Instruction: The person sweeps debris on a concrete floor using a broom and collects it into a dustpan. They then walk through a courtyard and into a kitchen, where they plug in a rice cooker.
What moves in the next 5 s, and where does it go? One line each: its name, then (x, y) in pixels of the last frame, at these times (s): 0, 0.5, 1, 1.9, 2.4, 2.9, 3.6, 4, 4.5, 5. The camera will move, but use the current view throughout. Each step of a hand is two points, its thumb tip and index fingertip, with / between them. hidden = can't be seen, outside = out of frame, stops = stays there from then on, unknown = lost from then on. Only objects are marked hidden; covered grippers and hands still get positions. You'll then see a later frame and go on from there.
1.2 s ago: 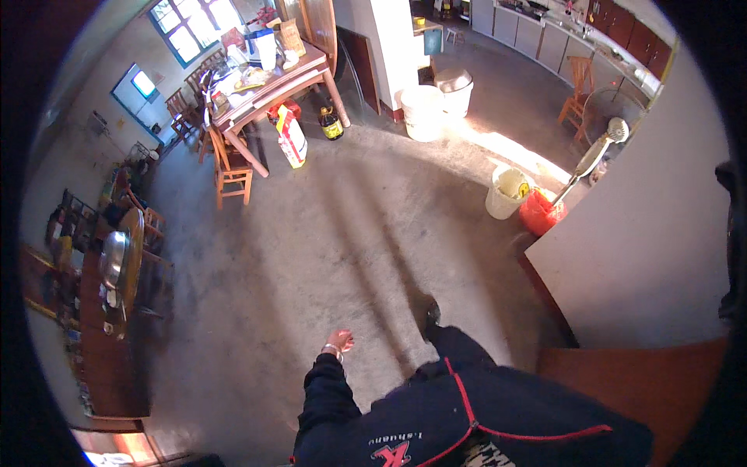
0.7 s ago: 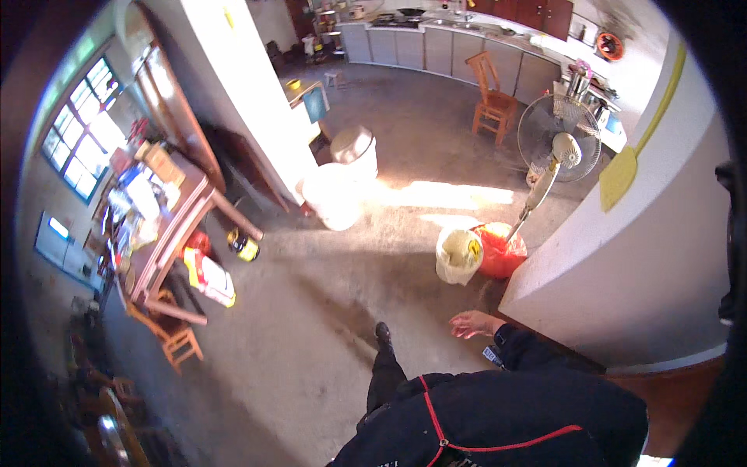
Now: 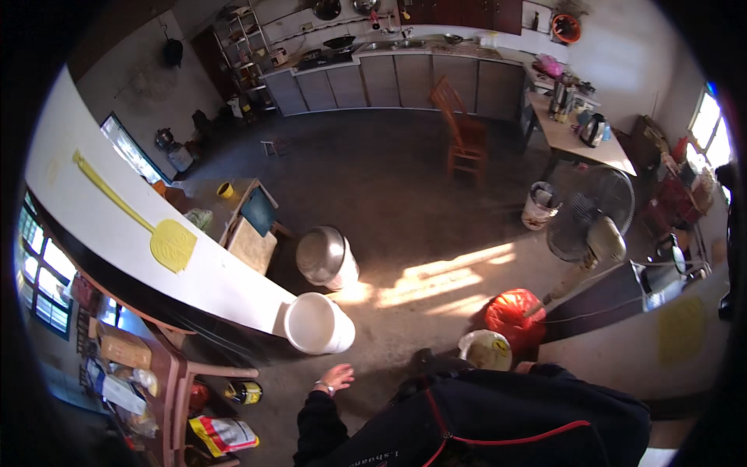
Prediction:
black power plug with cord: hidden hidden hidden (303, 28) (303, 28) (303, 28) (306, 28) (307, 28) (294, 45) (274, 67)
left hand: (351, 373)/(349, 369) (348, 294)/(354, 299) (313, 187)/(316, 191) (285, 144)/(290, 146) (286, 127)/(288, 129) (268, 116)/(269, 117) (263, 108)/(264, 110) (260, 103)/(260, 105) (264, 107)/(265, 108) (258, 112)/(259, 114)
right hand: (516, 378)/(518, 377) (459, 243)/(460, 247) (455, 192)/(458, 194) (384, 105)/(387, 105) (322, 76)/(324, 77) (299, 54)/(299, 55) (306, 29)/(312, 29) (307, 29)/(312, 29) (294, 46)/(297, 44) (276, 67)/(275, 66)

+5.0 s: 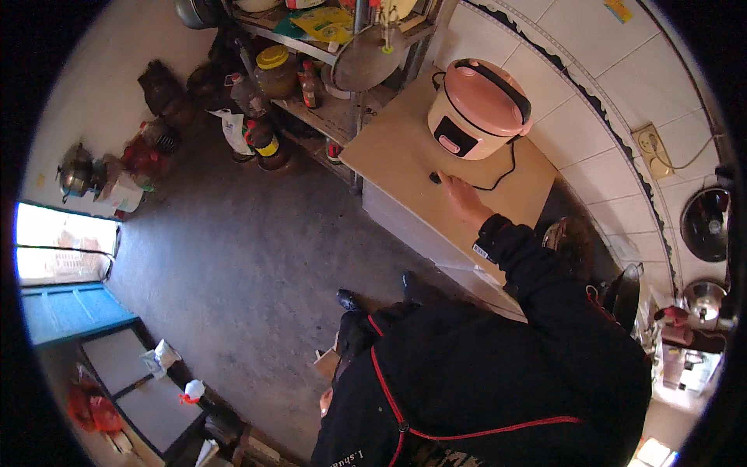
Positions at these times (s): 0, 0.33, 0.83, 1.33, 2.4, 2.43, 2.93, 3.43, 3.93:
pink rice cooker lid: (487, 97) (483, 95) (479, 101) (536, 96) hidden hidden hidden hidden hidden
left hand: (332, 388)/(333, 387) (292, 379)/(291, 378) (299, 379)/(302, 379) (275, 349)/(279, 348) (236, 368)/(241, 366) (229, 368)/(233, 366) (172, 364)/(177, 365) (130, 335)/(135, 335) (83, 305)/(86, 304)
right hand: (448, 187)/(444, 174) (464, 86)/(466, 73) (471, 58)/(475, 71) (563, 64)/(549, 65) (265, 242)/(274, 243) (254, 245)/(263, 246) (137, 253)/(143, 253) (97, 250)/(101, 248) (81, 254)/(84, 250)

